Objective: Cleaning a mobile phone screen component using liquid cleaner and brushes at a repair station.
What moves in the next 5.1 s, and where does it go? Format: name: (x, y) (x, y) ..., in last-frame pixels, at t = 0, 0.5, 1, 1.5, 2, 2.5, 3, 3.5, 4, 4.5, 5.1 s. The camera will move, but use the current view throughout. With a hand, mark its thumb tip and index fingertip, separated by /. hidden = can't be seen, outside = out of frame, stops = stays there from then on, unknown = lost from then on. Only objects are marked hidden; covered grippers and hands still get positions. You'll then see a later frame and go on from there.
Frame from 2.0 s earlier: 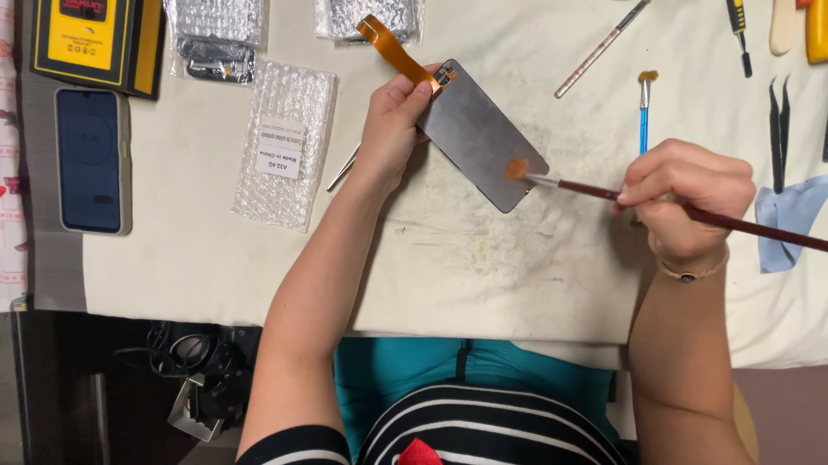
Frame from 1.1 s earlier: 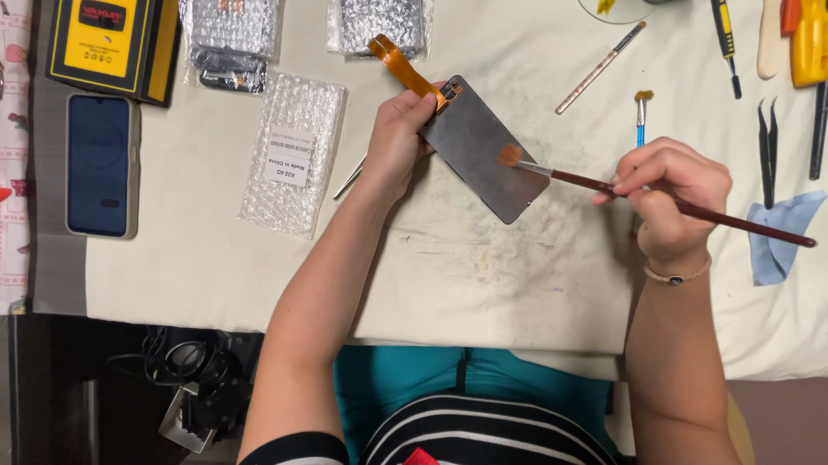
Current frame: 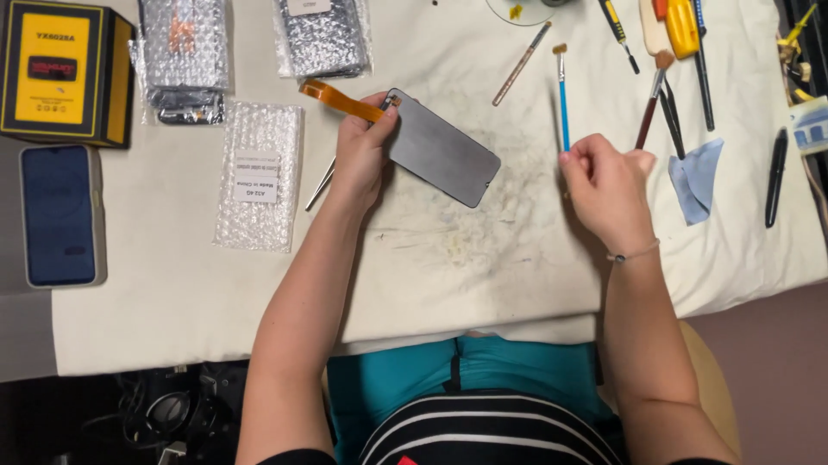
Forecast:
phone screen panel with orange flex cable: (437, 147) (438, 144) (419, 135) (425, 153) (428, 150) (431, 153) (419, 128) (428, 152) (424, 152) (422, 134) (436, 150)
blue double-ended brush: (564, 114) (436, 179) (436, 96) (451, 81) (456, 75) (458, 79) (440, 103) (452, 111) (450, 100) (453, 108) (469, 87)
left hand: (390, 107)/(392, 96) (395, 105)/(396, 92) (394, 107)/(397, 98) (393, 105)/(403, 112) (392, 102)/(400, 121) (395, 105)/(417, 106) (385, 100)/(394, 112) (384, 104)/(399, 108) (385, 103)/(391, 116) (396, 112)/(405, 106) (392, 114)/(406, 109)
right hand: (561, 160)/(569, 168) (475, 185)/(485, 211) (395, 131)/(398, 125) (421, 114)/(416, 131) (421, 95)/(421, 112) (416, 87)/(411, 97) (403, 129)/(401, 142) (410, 119)/(402, 126) (408, 117)/(404, 131) (413, 136)/(410, 150) (437, 112)/(443, 139)

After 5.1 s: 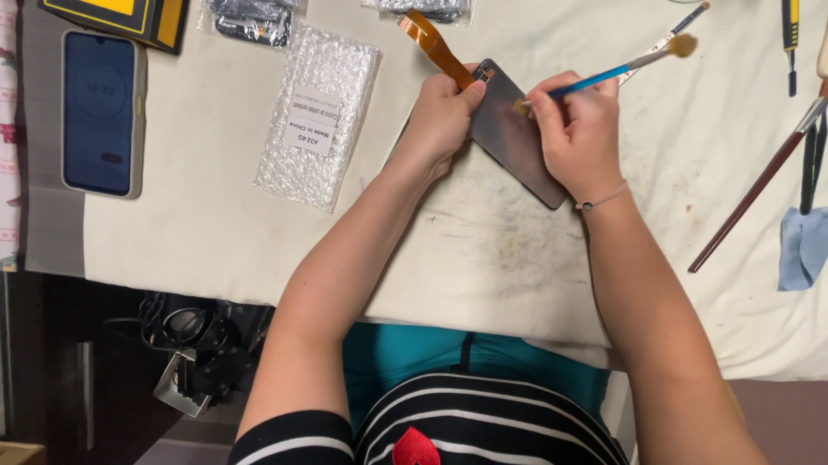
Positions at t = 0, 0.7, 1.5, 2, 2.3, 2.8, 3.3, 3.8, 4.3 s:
phone screen panel with orange flex cable: (520, 134) (532, 114) (530, 89) (531, 90) (532, 90) (531, 94) (528, 116) (528, 111) (520, 107)
blue double-ended brush: (599, 76) outside (651, 40) (654, 50) (656, 52) (740, 31) (810, 37) (642, 99) (611, 105)
needle-tip squeeze bottle of cleaner: hidden outside (637, 9) (642, 19) (649, 16) outside outside stops
left hand: (482, 80)/(499, 76) (477, 70)/(490, 54) (461, 58)/(462, 42) (461, 59)/(465, 42) (461, 60)/(465, 43) (463, 61)/(469, 44) (476, 74)/(483, 60) (485, 61)/(490, 75) (485, 60)/(492, 75)
right hand: (540, 92)/(535, 126) outside (655, 8)/(621, 1) (647, 5)/(629, 9) (639, 9)/(634, 13) outside outside (581, 85)/(569, 112) (546, 105)/(533, 131)

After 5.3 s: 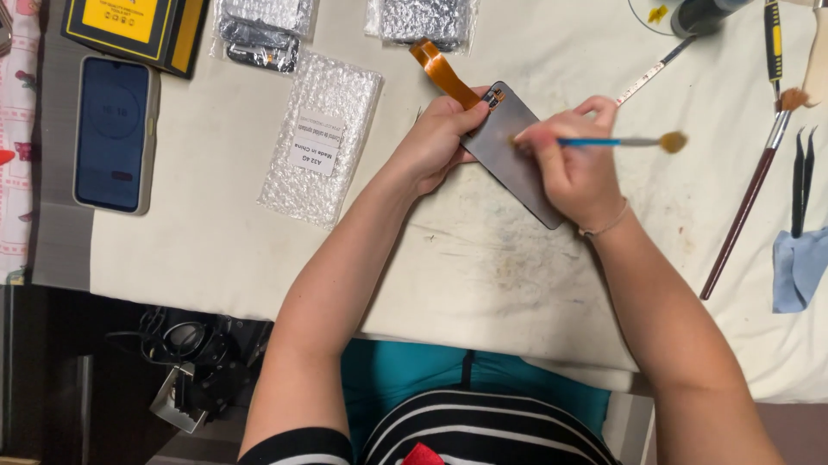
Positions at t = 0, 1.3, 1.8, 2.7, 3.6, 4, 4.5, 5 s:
phone screen panel with orange flex cable: (517, 155) (514, 159) (519, 165) (521, 126) (506, 130) (523, 130) stops
blue double-ended brush: (595, 142) (572, 131) (587, 119) (610, 139) (586, 96) (668, 88) (657, 123) (642, 84)
left hand: (489, 99)/(498, 111) (491, 101)/(502, 107) (493, 98)/(508, 113) (482, 87)/(494, 98) (464, 114)/(466, 87) (463, 113)/(462, 81) (465, 104)/(466, 84) (469, 103)/(456, 77)
right hand: (529, 126)/(517, 144) (507, 121)/(493, 134) (524, 105)/(504, 118) (548, 130)/(520, 149) (527, 91)/(509, 118) (608, 94)/(578, 114) (583, 134)/(573, 151) (574, 98)/(562, 116)

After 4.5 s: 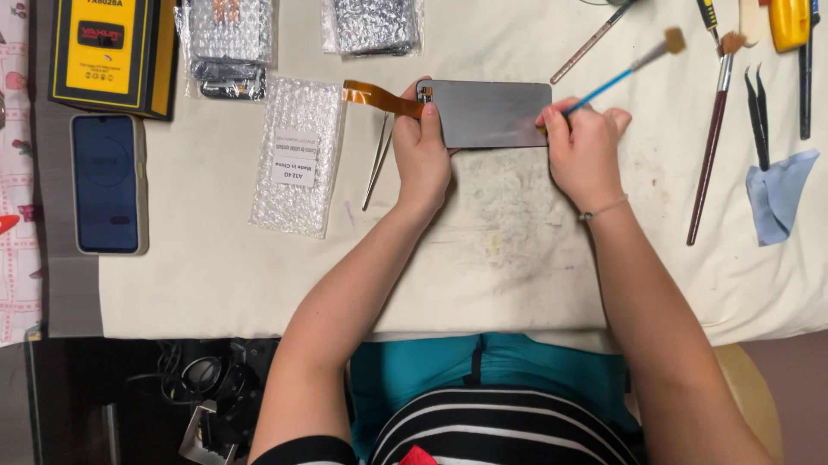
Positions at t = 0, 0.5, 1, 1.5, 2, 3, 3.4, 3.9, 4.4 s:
phone screen panel with orange flex cable: (486, 114) (486, 113) (490, 110) (489, 111) (492, 112) (494, 110) (484, 94) (455, 71) (456, 68)
long dark red-handled fan brush: (712, 139) (712, 139) (712, 139) (712, 139) (712, 139) (712, 139) (726, 136) (519, 140) (483, 145)
blue double-ended brush: (605, 85) (584, 52) (588, 105) (585, 92) (598, 69) (608, 104) (607, 120) stops
left hand: (427, 101)/(425, 83) (431, 99)/(416, 79) (433, 97)/(419, 77) (430, 101)/(435, 79) (431, 98)/(422, 84) (423, 96)/(431, 78) (427, 91)/(426, 65) (398, 83)/(391, 56) (394, 81)/(400, 63)
right hand: (544, 110)/(538, 127) (528, 78)/(521, 97) (540, 118)/(538, 138) (552, 118)/(535, 144) (544, 90)/(539, 110) (587, 138)/(607, 178) (725, 183)/(730, 136) (527, 182)/(507, 134) (503, 176)/(487, 151)

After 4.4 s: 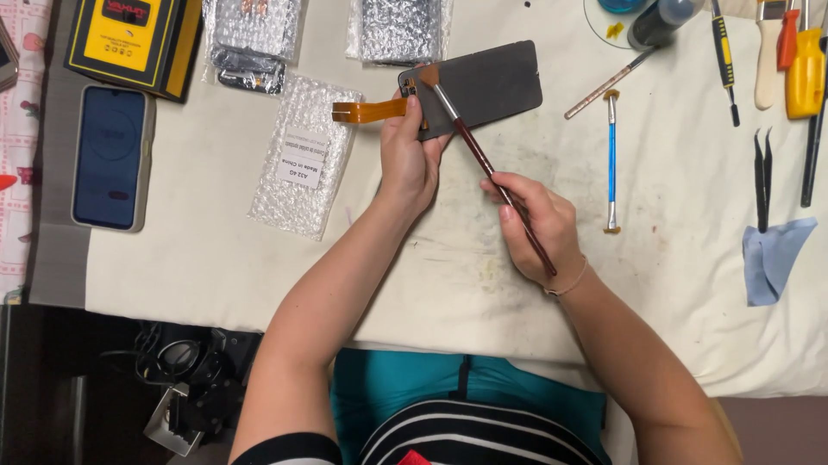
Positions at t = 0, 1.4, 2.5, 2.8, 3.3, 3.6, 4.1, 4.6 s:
long dark red-handled fan brush: (489, 169) (510, 212) (499, 169) (537, 156) (497, 173) (544, 146) (519, 173) (513, 186)
left hand: (410, 93)/(418, 76) (416, 97)/(425, 78) (414, 100)/(429, 89) (415, 98)/(419, 74) stops
right hand: (504, 203)/(492, 176) (527, 229)/(513, 224) (515, 195)/(503, 178) (550, 182)/(543, 163) (511, 210)/(499, 194) (554, 184)/(539, 162) (536, 208)/(519, 191) (535, 213)/(516, 200)

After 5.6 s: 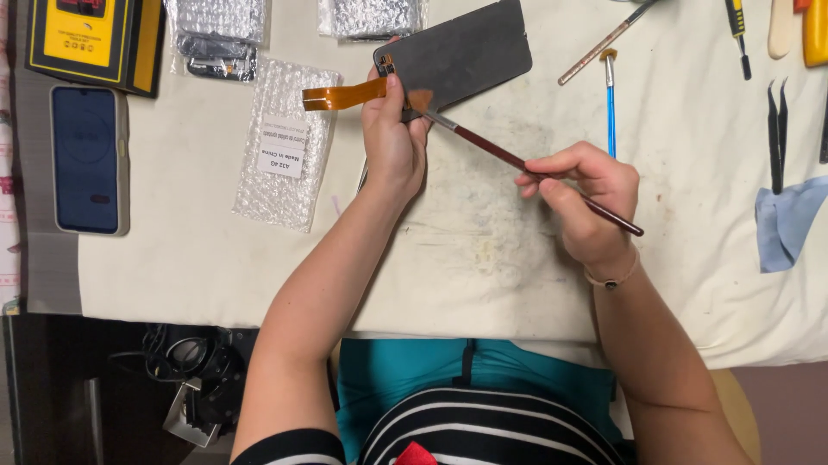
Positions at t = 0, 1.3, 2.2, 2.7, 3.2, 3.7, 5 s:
long dark red-handled fan brush: (527, 167) (527, 157) (568, 132) (561, 158) (502, 158) (562, 138) (498, 152)
right hand: (546, 179)/(532, 169) (548, 169)/(537, 162) (581, 154)/(573, 143) (576, 176)/(562, 169) (523, 181)/(514, 172) (576, 162)/(568, 149) (522, 175)/(509, 164)

